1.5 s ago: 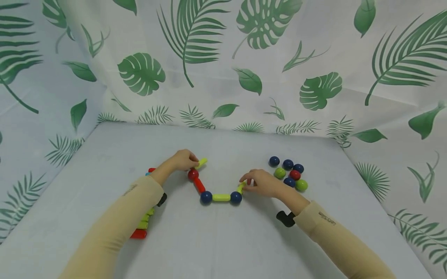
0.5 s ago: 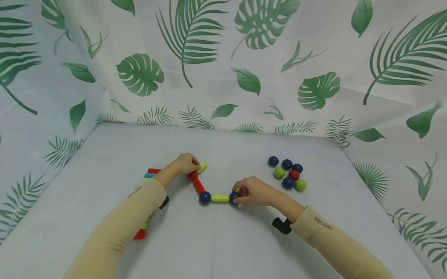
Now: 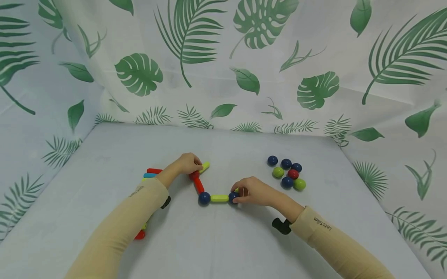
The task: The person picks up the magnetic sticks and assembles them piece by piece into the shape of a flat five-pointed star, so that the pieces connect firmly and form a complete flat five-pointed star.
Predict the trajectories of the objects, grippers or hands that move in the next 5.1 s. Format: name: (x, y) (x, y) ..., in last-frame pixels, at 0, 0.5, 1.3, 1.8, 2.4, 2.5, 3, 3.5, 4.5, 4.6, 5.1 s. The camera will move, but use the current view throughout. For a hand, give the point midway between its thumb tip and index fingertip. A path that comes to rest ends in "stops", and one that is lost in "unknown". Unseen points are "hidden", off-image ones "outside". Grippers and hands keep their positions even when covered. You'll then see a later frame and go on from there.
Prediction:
dark blue magnetic ball: (272, 160) (272, 160) (272, 160) (270, 160) (245, 161) (240, 161) (224, 162) (217, 163) (217, 162) (217, 162) (213, 164)
left hand: (209, 167) (211, 167) (210, 167) (210, 167) (211, 167) (211, 167) (212, 167) (213, 168) (208, 171) (207, 171) (203, 178)
right hand: (239, 197) (241, 192) (274, 156) (276, 159) (252, 159) (248, 159) (233, 160) (226, 160) (239, 191) (239, 195) (240, 202)

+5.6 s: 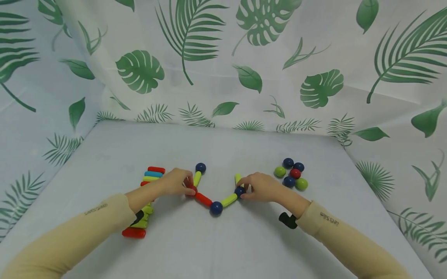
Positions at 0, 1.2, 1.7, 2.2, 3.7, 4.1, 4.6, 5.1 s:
dark blue magnetic ball: (200, 168) (195, 175) (195, 175) (195, 175) (195, 175) (195, 175) (195, 175) hidden
red magnetic stick: (156, 170) (160, 170) (161, 166) (186, 158) (208, 166) stops
left hand: (202, 190) (165, 168) (165, 167) (190, 161) (212, 168) stops
right hand: (246, 193) (246, 178) (246, 178) (246, 178) (244, 177) (247, 176) (273, 166) (282, 169)

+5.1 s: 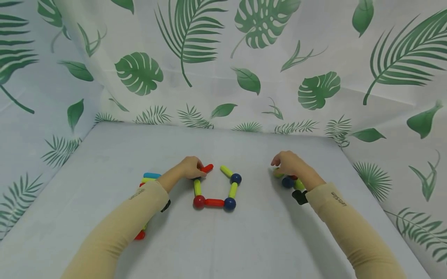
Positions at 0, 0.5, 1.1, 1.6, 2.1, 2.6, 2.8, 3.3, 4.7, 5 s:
yellow-green magnetic stick: (198, 188) (198, 188) (198, 188) (198, 188) (198, 188) (198, 187) (199, 188) (202, 190) (207, 203) (206, 204)
dark blue magnetic ball: hidden hidden hidden hidden hidden hidden hidden (199, 177) (196, 193) (195, 194)
red magnetic stick: (207, 168) (208, 169) (208, 169) (208, 169) (208, 168) (208, 169) (208, 169) (208, 170) (199, 181) (199, 182)
green magnetic ball: (278, 174) (264, 170) (227, 160) (216, 163) (217, 164) (217, 163) (217, 163) (217, 163) (201, 170) (201, 171)
left hand: (211, 172) (211, 172) (211, 173) (211, 173) (211, 172) (212, 172) (213, 173) (210, 174) (203, 195) (203, 196)
right hand: (281, 170) (269, 170) (234, 159) (224, 162) (238, 175) (241, 177) (242, 176) (247, 174) (249, 193) (249, 193)

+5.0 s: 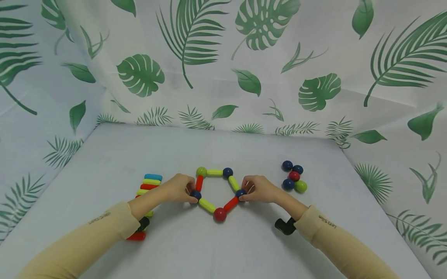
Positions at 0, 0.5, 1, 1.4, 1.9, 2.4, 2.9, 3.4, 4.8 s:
yellow-green magnetic stick: (207, 205) (206, 205) (206, 205) (206, 205) (206, 205) (206, 205) (206, 205) (210, 207) (237, 207)
dark blue magnetic ball: (196, 195) (195, 196) (195, 196) (195, 196) (195, 196) (195, 196) (195, 196) (197, 198) (222, 214)
red magnetic stick: (199, 183) (199, 182) (199, 182) (199, 182) (199, 182) (199, 182) (199, 182) (201, 184) (210, 204)
green magnetic ball: (201, 172) (203, 172) (203, 172) (203, 172) (203, 172) (203, 172) (203, 172) (205, 174) (198, 196)
light blue magnetic stick: (153, 177) (153, 177) (153, 175) (155, 174) (189, 154) (211, 156) (213, 161) (213, 163) (195, 181)
left hand: (203, 197) (195, 187) (159, 175) (161, 173) (194, 156) (216, 158) (218, 164) (218, 165) (205, 187)
right hand: (249, 194) (250, 196) (250, 196) (250, 196) (249, 197) (249, 197) (250, 197) (252, 197) (249, 175)

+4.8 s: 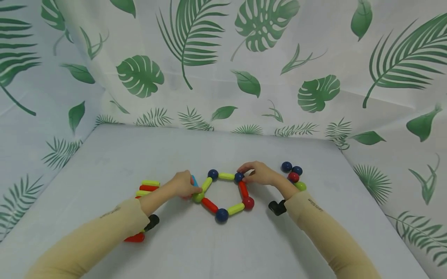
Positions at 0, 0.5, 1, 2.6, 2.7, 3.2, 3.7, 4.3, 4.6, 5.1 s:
yellow-green magnetic stick: (236, 208) (237, 205) (237, 205) (237, 205) (237, 205) (237, 205) (237, 205) (235, 207) (225, 213) (211, 214)
dark blue magnetic ball: (221, 215) (224, 213) (224, 213) (224, 213) (224, 213) (224, 213) (224, 213) (221, 214) (209, 213) (198, 206)
red magnetic stick: (210, 205) (211, 204) (211, 204) (211, 204) (211, 204) (211, 204) (211, 204) (209, 204) (203, 200) (201, 191)
green magnetic ball: (198, 197) (198, 197) (198, 197) (198, 197) (198, 197) (198, 197) (198, 197) (197, 195) (198, 186) (203, 179)
light blue magnetic stick: (194, 182) (192, 185) (192, 185) (192, 185) (192, 185) (192, 185) (192, 185) (196, 177) (199, 174) (210, 169)
yellow-green magnetic stick: (151, 183) (152, 183) (152, 183) (198, 172) (198, 173) (198, 173) (198, 174) (200, 173) (207, 168) (221, 169)
left hand: (205, 189) (180, 178) (159, 181) (202, 172) (202, 172) (202, 172) (202, 172) (206, 194) (205, 187) (211, 178)
right hand: (248, 176) (249, 175) (254, 191) unknown

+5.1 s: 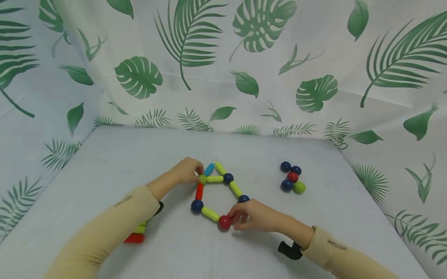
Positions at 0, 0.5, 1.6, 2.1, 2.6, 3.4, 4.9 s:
dark blue magnetic ball: (286, 167) (286, 167) (285, 166) (279, 163) (241, 157) (218, 159) (218, 161)
right hand: (239, 224) (238, 217) (291, 163) (285, 162) (248, 155) (226, 157) (248, 198)

